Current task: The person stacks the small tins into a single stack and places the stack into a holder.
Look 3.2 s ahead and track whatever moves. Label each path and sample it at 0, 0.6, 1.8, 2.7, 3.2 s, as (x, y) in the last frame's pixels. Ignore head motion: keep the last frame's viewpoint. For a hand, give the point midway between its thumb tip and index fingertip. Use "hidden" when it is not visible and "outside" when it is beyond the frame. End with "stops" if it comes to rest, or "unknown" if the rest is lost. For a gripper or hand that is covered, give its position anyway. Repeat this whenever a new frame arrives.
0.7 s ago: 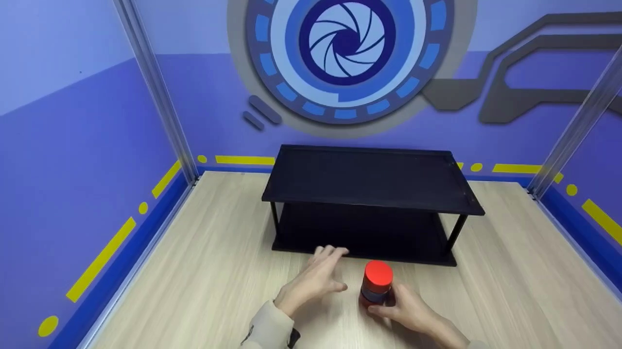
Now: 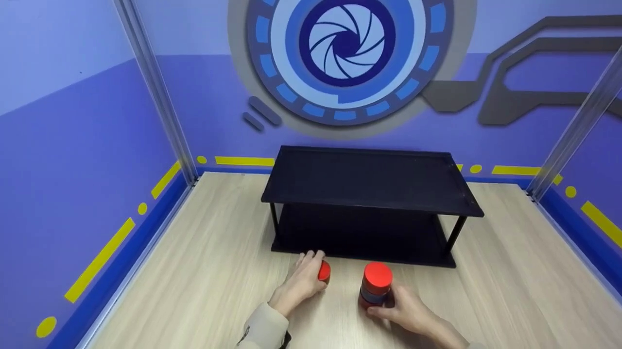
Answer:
small tin with red lid: (323, 272) (336, 266) (370, 261) (381, 268) (381, 268)
left hand: (328, 272) (343, 268) (380, 260) (390, 271) (388, 270)

